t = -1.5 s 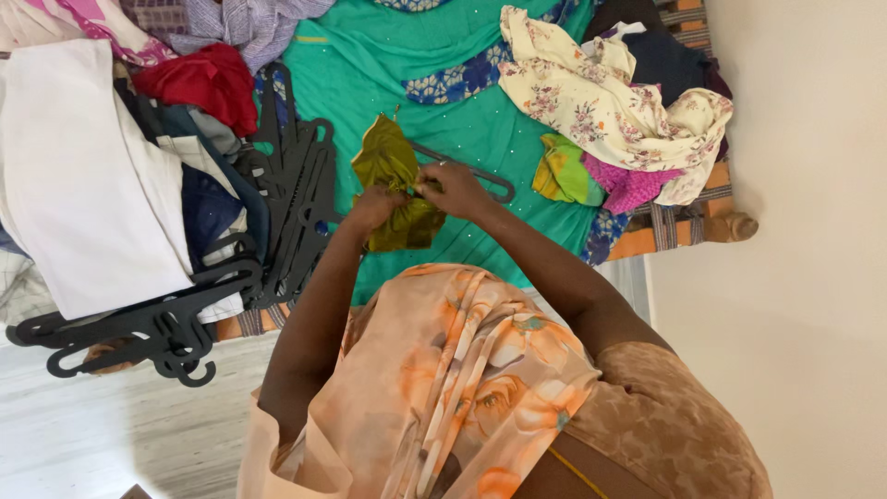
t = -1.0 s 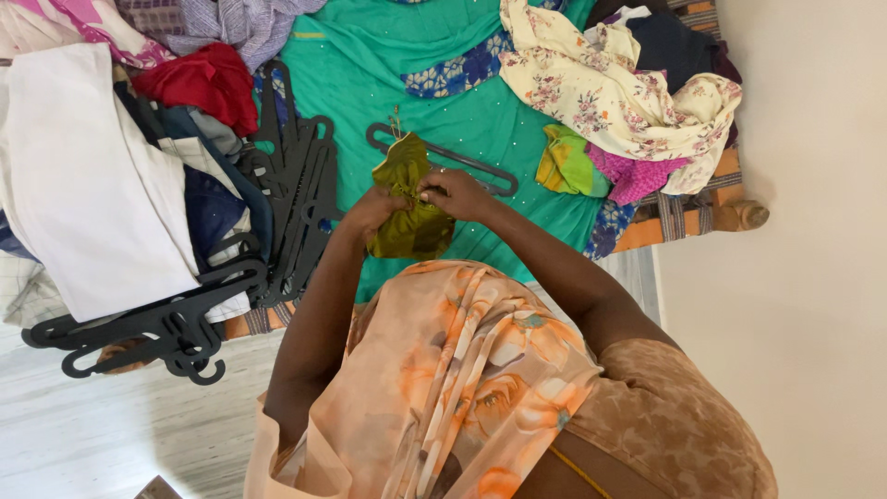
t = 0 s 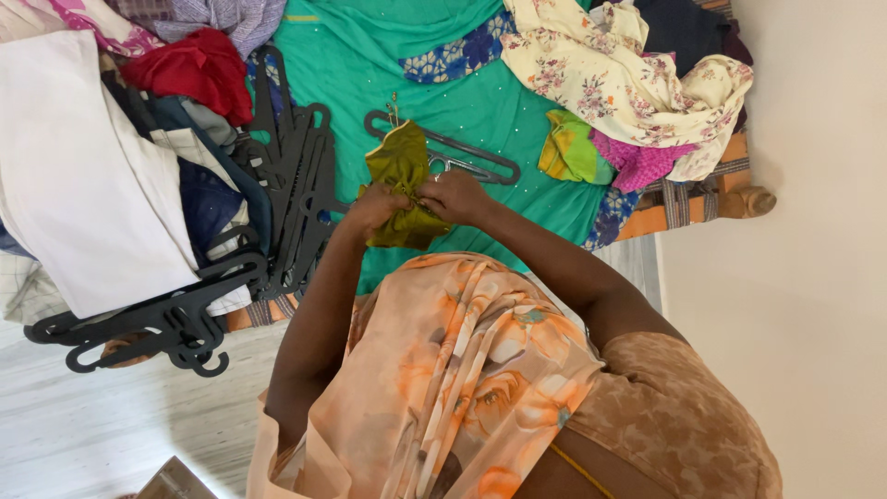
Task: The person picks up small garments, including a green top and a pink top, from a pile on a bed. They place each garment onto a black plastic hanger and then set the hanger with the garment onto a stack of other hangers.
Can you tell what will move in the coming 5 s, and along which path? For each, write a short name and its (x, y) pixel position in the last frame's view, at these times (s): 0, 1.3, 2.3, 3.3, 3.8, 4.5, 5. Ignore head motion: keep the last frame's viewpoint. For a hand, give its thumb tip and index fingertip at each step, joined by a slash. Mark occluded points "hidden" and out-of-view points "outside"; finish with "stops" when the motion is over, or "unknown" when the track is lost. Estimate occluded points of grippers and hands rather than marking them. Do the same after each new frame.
olive green blouse: (402, 187) (403, 187) (411, 182) (411, 191) (411, 194) (432, 202) (416, 187)
left hand: (409, 203)/(413, 200) (419, 212)/(415, 203) (423, 207)/(421, 202) (415, 203)/(424, 189) (417, 205)/(425, 194) (423, 205)/(422, 189) (424, 207)/(424, 185)
right hand: (422, 204)/(424, 197) (439, 203)/(439, 196) (440, 204)/(436, 196) (433, 207)/(432, 196) (439, 210)/(436, 203) (450, 203)/(445, 189) (447, 209)/(441, 199)

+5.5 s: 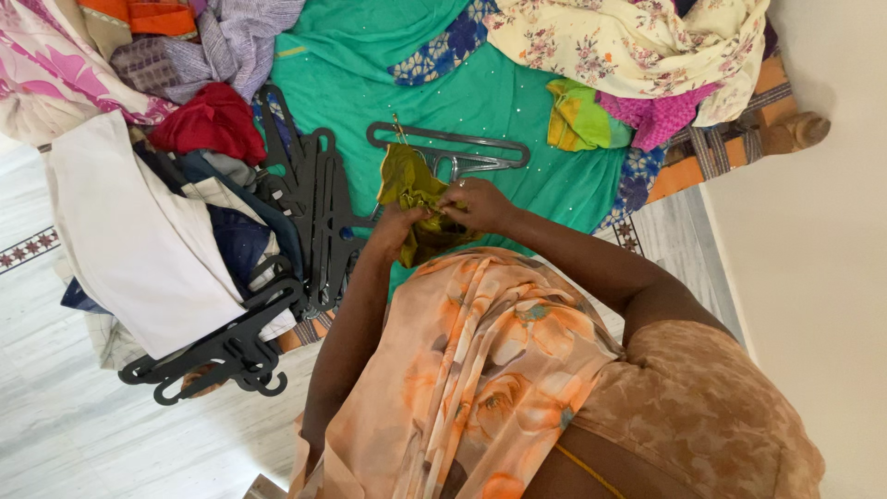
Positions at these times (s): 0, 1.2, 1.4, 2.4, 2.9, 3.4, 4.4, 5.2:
olive green blouse: (419, 202) (422, 189) (407, 178) (438, 182) (362, 131) (366, 97) (426, 204) (420, 206)
left hand: (426, 213)/(428, 196) (392, 197)/(380, 168) (394, 210)/(343, 158) (394, 220)/(387, 204) (256, 151)/(259, 140) (337, 206)/(333, 192) (350, 192)/(331, 189) (349, 202)/(348, 214)
right hand: (445, 213)/(443, 205) (482, 138)/(481, 128) (437, 178)/(432, 166) (477, 144)/(477, 136) (472, 50)/(460, 35) (509, 132)/(500, 106) (452, 132)/(454, 122) (472, 143)/(476, 134)

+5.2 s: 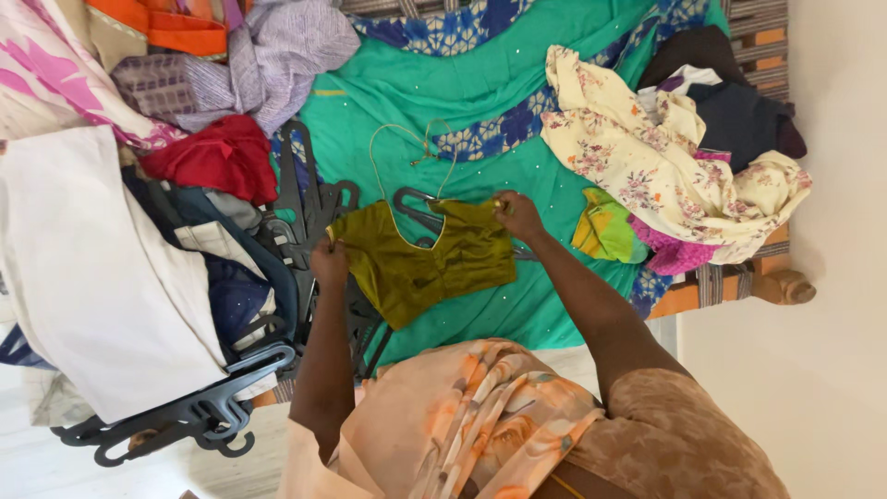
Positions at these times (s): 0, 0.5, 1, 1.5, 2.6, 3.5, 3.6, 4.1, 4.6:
olive green blouse: (423, 261) (463, 267) (465, 281) (444, 307) (418, 85) (428, 249) (434, 252) (478, 282) (424, 227)
left hand: (341, 236)/(337, 249) (457, 285)/(453, 290) (446, 286)/(447, 269) (395, 296)/(396, 276) (375, 172)/(377, 149) (408, 309)/(420, 298) (423, 306)/(435, 296) (453, 329)/(477, 315) (394, 222)/(404, 204)
right hand: (492, 207)/(499, 200) (475, 270)/(485, 261) (482, 297)/(478, 264) (502, 270)/(497, 241) (512, 113)/(505, 89) (557, 266)/(551, 244) (542, 269)/(533, 234) (493, 267)/(490, 248) (562, 269)/(563, 278)

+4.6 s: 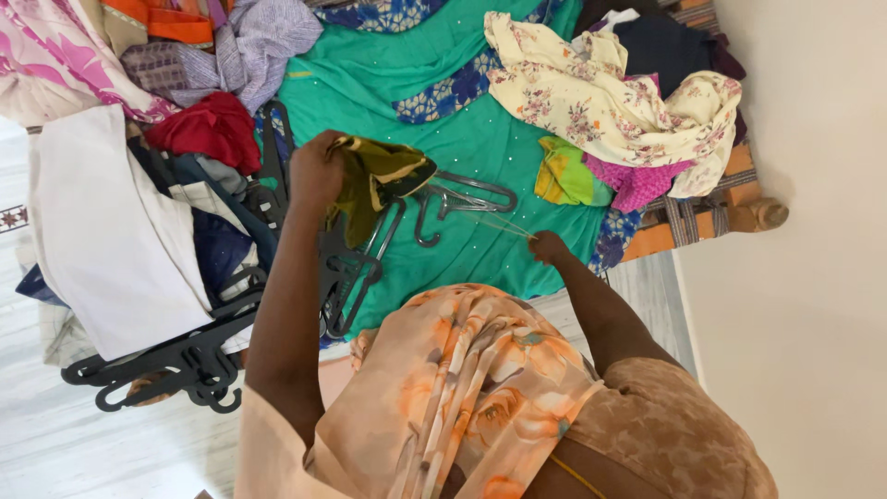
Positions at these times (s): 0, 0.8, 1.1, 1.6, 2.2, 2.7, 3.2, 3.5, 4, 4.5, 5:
olive green blouse: (377, 180) (398, 205) (404, 217) (404, 210) (444, 215) (529, 174) (500, 161) (471, 163) (484, 127) (450, 166) (464, 176)
black plastic hanger: (446, 194) (446, 194) (446, 194) (446, 194) (446, 194) (418, 200) (433, 185) (472, 185) (484, 154) (476, 194) (462, 197)
left hand: (336, 147)/(344, 134) (394, 262)/(402, 252) (399, 282)/(407, 274) (405, 274)/(411, 267) (387, 254)/(377, 248) (432, 257)/(430, 252) (424, 221)/(428, 208) (463, 196)/(465, 180) (464, 126)/(467, 123) (477, 173)/(458, 129) (444, 157)/(442, 148)
right hand: (519, 238)/(523, 247) (520, 241)/(515, 233) (461, 240)/(454, 233) (426, 292)/(413, 245) (472, 217)/(474, 209) (550, 181)/(556, 166) (515, 156)/(517, 148) (476, 157)/(477, 159) (484, 118)/(469, 122) (503, 117)/(465, 131) (482, 123)/(449, 139)

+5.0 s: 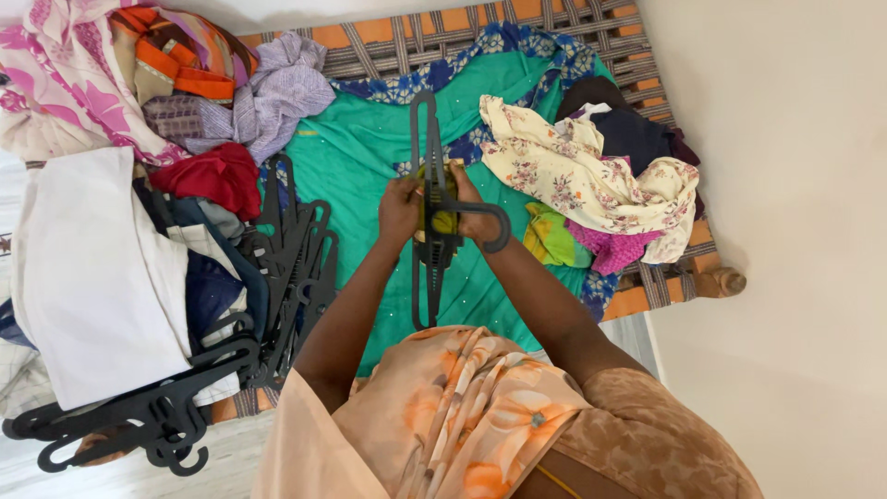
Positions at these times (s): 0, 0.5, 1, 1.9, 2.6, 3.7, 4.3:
olive green blouse: (438, 208) (429, 218) (396, 204) (431, 208) (418, 228) (404, 261) (401, 241)
black plastic hanger: (432, 211) (429, 221) (406, 212) (462, 190) (438, 196) (426, 213) (408, 177)
left hand: (420, 191)/(418, 183) (419, 219)/(423, 190) (385, 203)/(386, 185) (400, 234)/(404, 210) (397, 203)/(367, 198) (356, 249)/(352, 245) (357, 242)/(355, 237)
right hand: (454, 159)/(423, 173) (423, 203)/(421, 185) (447, 235)/(426, 202) (480, 201)/(481, 202) (470, 214)/(472, 213) (468, 186)/(467, 150) (422, 197)/(434, 197)

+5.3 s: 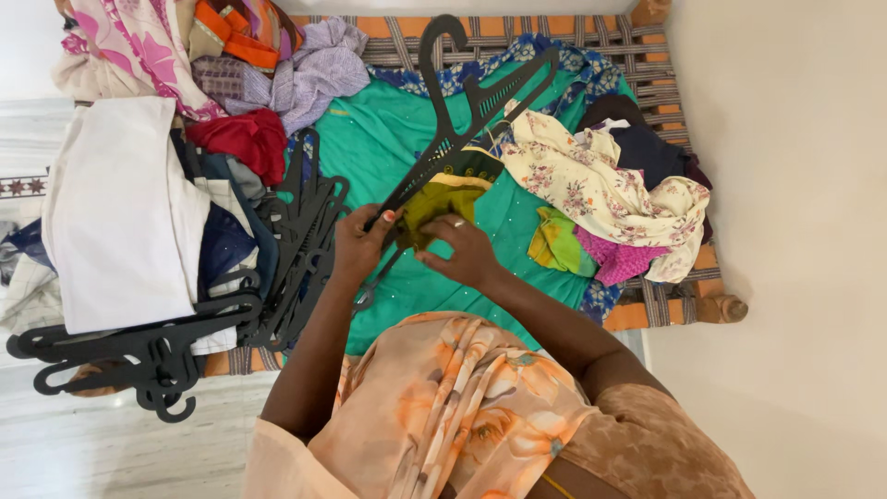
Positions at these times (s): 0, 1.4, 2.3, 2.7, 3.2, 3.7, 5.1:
olive green blouse: (443, 197) (497, 208) (444, 279) (387, 250) (229, 165) (104, 212) (159, 265)
black plastic hanger: (446, 152) (460, 170) (449, 255) (381, 233) (199, 138) (113, 247) (158, 332)
left hand: (393, 213)/(392, 214) (388, 227)/(390, 222) (373, 288)/(374, 278) (269, 302)/(243, 284) (226, 331)/(183, 309) (142, 303)/(157, 301) (182, 286)/(157, 263)
right hand: (424, 258)/(430, 233) (552, 188)/(550, 168) (473, 252)/(468, 241) (398, 233)/(395, 230) (230, 137)/(220, 127) (149, 251)/(123, 244) (195, 309)/(187, 268)

